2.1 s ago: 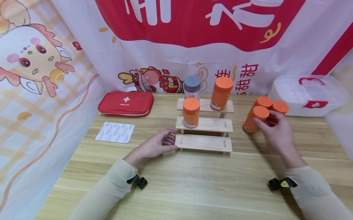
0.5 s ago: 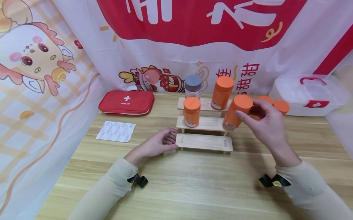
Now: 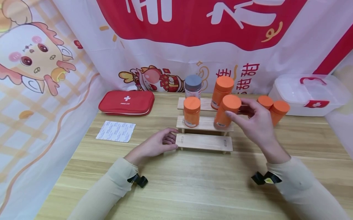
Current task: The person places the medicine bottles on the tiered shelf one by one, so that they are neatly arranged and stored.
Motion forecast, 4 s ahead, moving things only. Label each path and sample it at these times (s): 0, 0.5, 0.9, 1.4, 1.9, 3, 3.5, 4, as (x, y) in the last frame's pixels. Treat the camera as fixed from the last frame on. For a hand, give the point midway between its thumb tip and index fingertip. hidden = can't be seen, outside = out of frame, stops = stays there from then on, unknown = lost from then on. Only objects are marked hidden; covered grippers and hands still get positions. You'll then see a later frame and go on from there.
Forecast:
right hand: (228, 106) (222, 107) (222, 108) (222, 108) (222, 108) (238, 111) (257, 111) (274, 111)

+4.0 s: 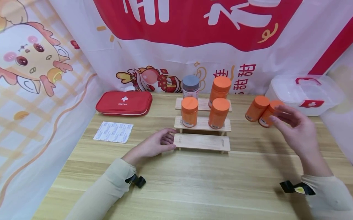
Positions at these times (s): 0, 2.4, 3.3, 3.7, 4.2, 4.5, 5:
orange medicine bottle: (270, 114) (274, 115) (274, 117) (268, 119) (257, 122) (252, 124) (242, 127)
right hand: (271, 111) (277, 108) (277, 113) (272, 116) (262, 120) (257, 122) (245, 126)

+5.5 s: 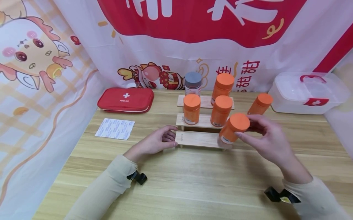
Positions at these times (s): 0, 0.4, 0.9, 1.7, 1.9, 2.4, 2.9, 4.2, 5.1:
orange medicine bottle: (233, 129) (221, 130) (208, 131) (194, 130) (192, 130) stops
right hand: (235, 127) (222, 128) (208, 128) (194, 128) (192, 128) (190, 127) (190, 127) (221, 128) (262, 111)

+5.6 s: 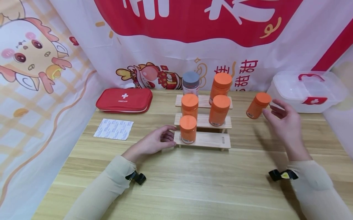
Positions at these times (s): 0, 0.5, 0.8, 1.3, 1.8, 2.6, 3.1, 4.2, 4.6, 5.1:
orange medicine bottle: (258, 106) (258, 106) (258, 106) (258, 106) (258, 106) (261, 110) (264, 116) (246, 128) (235, 130) (223, 131)
right hand: (265, 103) (260, 102) (260, 101) (259, 100) (260, 101) (265, 105) (268, 112) (249, 126) (238, 127) (225, 127)

